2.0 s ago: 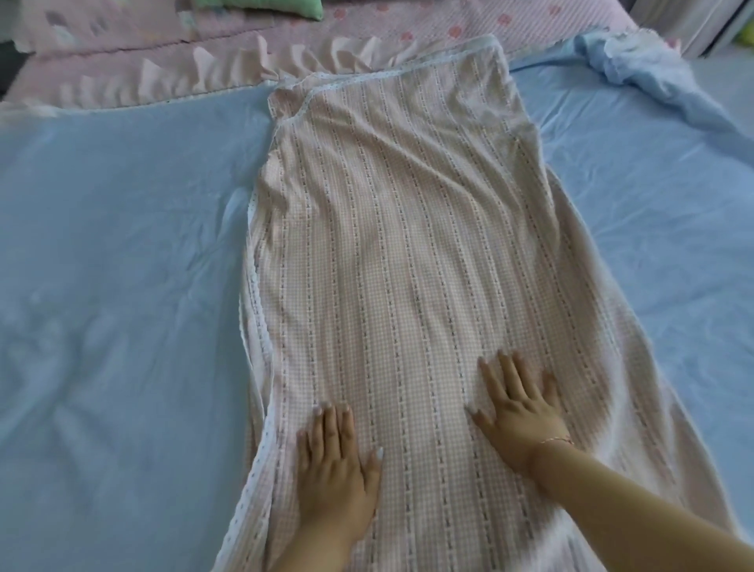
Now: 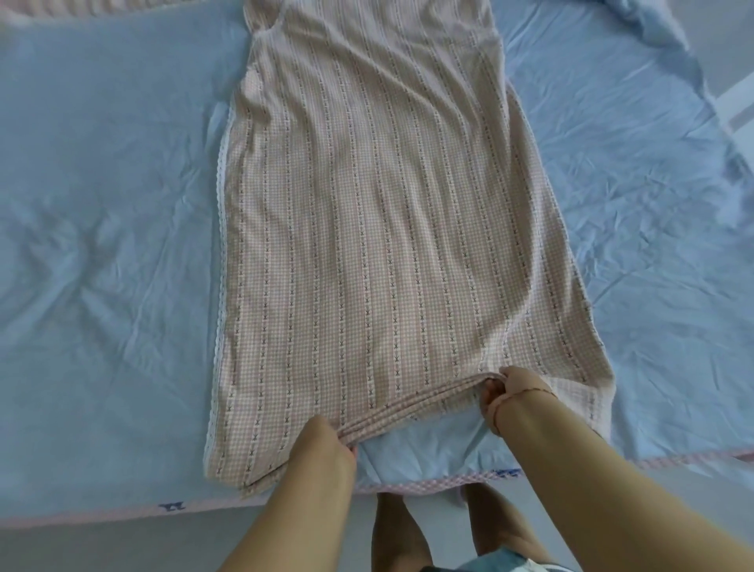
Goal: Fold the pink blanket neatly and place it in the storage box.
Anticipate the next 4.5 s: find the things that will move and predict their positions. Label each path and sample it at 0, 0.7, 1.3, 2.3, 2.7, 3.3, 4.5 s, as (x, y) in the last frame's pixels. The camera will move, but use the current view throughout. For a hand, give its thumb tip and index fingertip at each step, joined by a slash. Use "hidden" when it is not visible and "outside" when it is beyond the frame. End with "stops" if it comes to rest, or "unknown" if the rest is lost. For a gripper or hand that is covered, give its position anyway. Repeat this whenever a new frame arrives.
pink checked blanket: (395, 200) (373, 147) (373, 118) (381, 142) (376, 129) (381, 124) (376, 103)
left hand: (331, 418)/(338, 419) (234, 162)/(241, 155) (243, 21)/(254, 29) (351, 164)/(343, 150) (379, 178)/(372, 166) (304, 194)/(304, 219) (199, 58)/(215, 60)
right hand: (499, 367)/(499, 372) (513, 121)/(510, 122) (442, 2)/outside (543, 135)/(549, 156) (392, 179)/(405, 157) (475, 169)/(483, 196) outside

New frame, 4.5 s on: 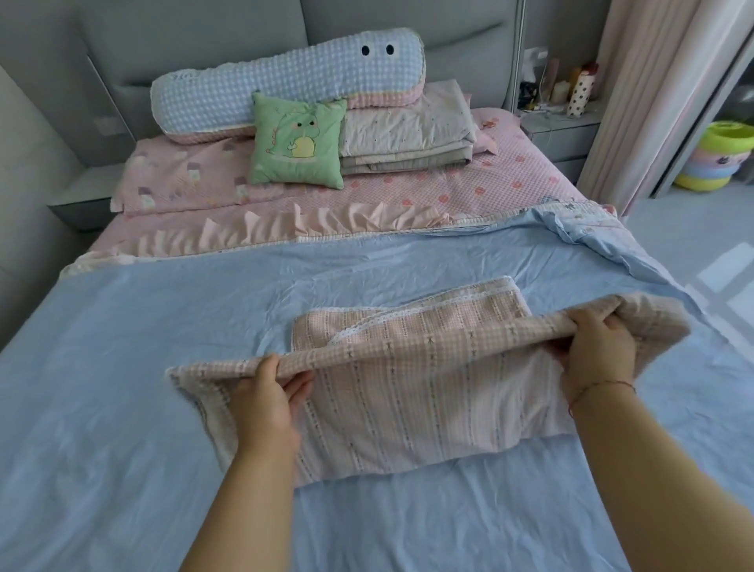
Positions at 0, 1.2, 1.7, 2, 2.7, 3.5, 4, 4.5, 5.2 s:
pink checked blanket: (424, 383) (405, 365) (416, 358) (418, 361) (420, 364) (450, 404) (432, 232) (419, 429) (422, 459)
left hand: (276, 355)/(288, 356) (369, 404)/(348, 380) (406, 358)/(398, 338) (404, 325)/(393, 299) (412, 336)/(395, 321) (372, 344)/(392, 343) (308, 207)/(329, 201) (351, 449)/(344, 472) (352, 446)/(336, 420)
right hand: (572, 310)/(563, 312) (514, 381)/(544, 368) (413, 390)/(411, 402) (415, 385)/(412, 396) (415, 383)/(415, 389) (543, 333)/(535, 342) (541, 173)/(530, 167) (513, 457)/(519, 470) (486, 441)/(488, 435)

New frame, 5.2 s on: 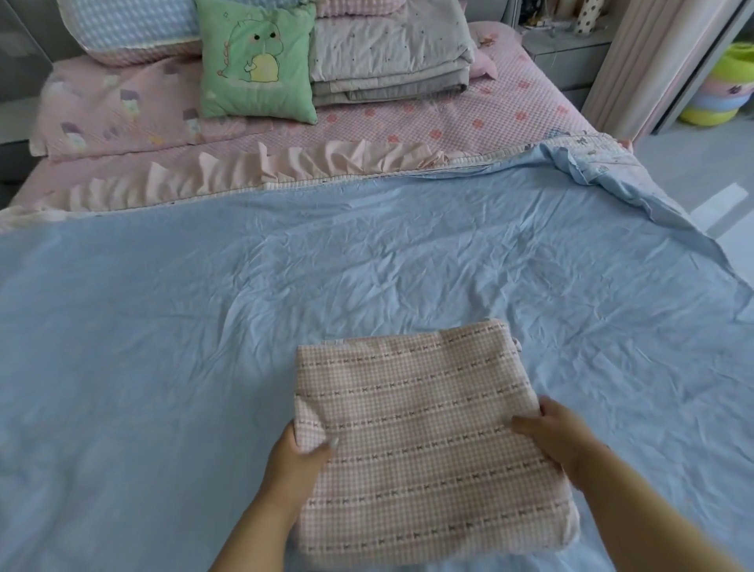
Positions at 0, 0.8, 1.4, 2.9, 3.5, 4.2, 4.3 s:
left hand: (342, 435)/(322, 406) (370, 392)/(353, 363) (341, 410)/(319, 439) unknown
right hand: (501, 423)/(502, 415) (438, 389)/(450, 354) (500, 409)/(518, 421) unknown

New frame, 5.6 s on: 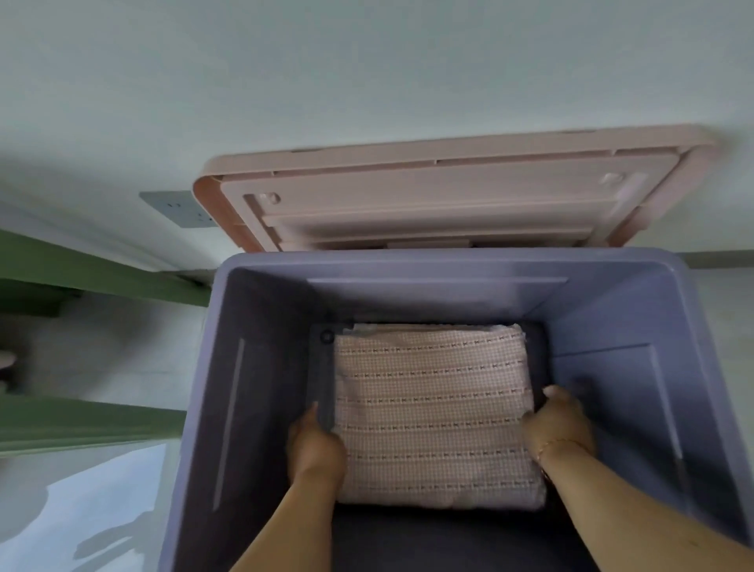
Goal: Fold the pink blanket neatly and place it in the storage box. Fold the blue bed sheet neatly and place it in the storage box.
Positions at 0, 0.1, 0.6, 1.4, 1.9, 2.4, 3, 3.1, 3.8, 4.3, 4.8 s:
pink checked blanket: (434, 416) (436, 416) (459, 418) (459, 418) (459, 418) (459, 418) hidden hidden hidden hidden hidden
left hand: (324, 432)/(317, 403) (343, 432)/(338, 397) (396, 419)/(377, 411) outside unknown
right hand: (529, 410)/(547, 392) (510, 411)/(523, 383) (480, 410)/(489, 405) unknown

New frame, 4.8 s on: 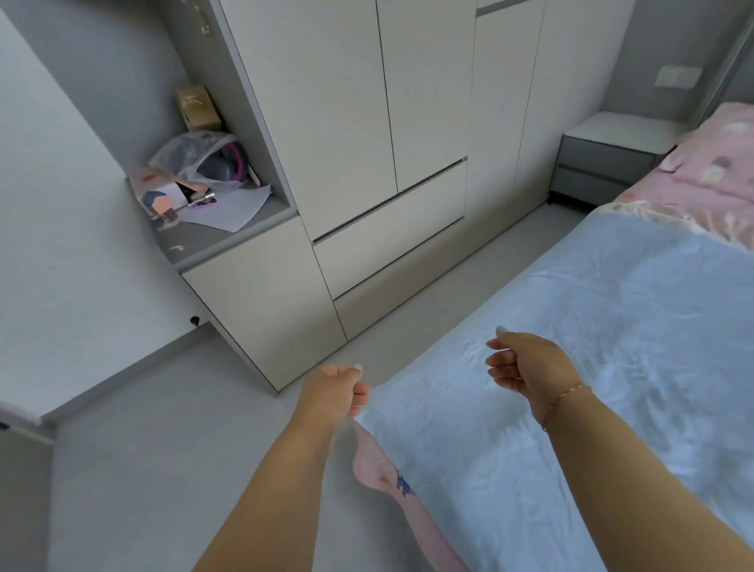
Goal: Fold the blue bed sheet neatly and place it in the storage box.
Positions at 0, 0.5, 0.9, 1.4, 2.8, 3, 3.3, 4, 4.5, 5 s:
blue bed sheet: (660, 383) (660, 383) (660, 383) (660, 383) (500, 279) (491, 271) (535, 290) outside outside outside
left hand: (357, 368)/(363, 378) (354, 376)/(352, 372) (347, 406)/(349, 408) (360, 386)/(365, 388) (368, 323)/(373, 298) (363, 319)/(369, 299) (368, 325)/(375, 304) (489, 435)/(474, 405) outside outside
right hand: (497, 330)/(487, 346) (472, 306)/(464, 320) (451, 312)/(443, 322) (442, 315)/(434, 322) (407, 262)/(410, 278) (414, 277)/(421, 301) (445, 270)/(439, 282) (589, 348)/(576, 339) outside outside

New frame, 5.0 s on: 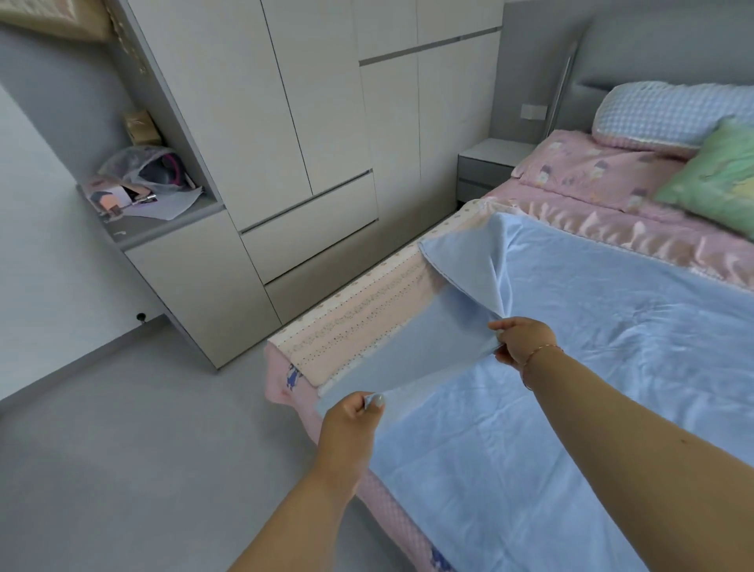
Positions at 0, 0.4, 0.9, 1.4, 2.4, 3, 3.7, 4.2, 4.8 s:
blue bed sheet: (613, 366) (651, 382) (739, 439) outside outside outside outside outside outside
left hand: (381, 393)/(377, 413) (481, 484)/(488, 516) outside unknown
right hand: (502, 334)/(489, 325) (593, 385)/(575, 373) outside outside unknown

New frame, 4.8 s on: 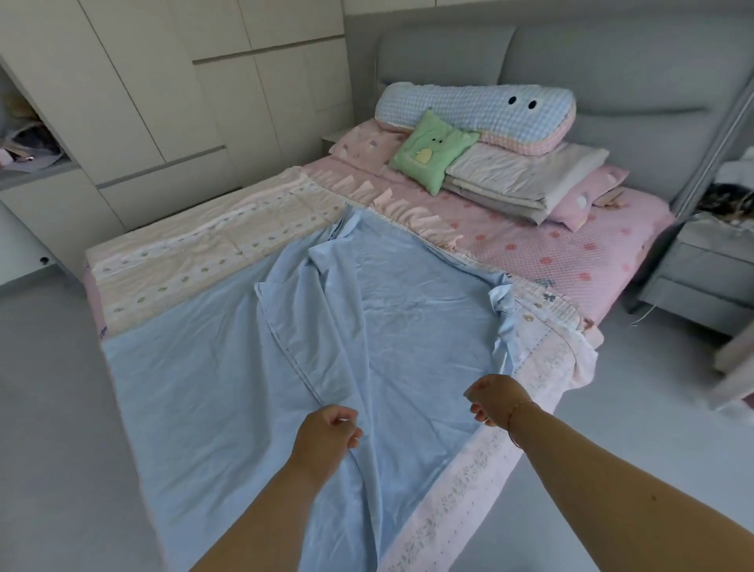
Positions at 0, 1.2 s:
left hand: (349, 423)/(358, 419) (475, 301)/(479, 302)
right hand: (471, 395)/(468, 397) (546, 296)/(547, 296)

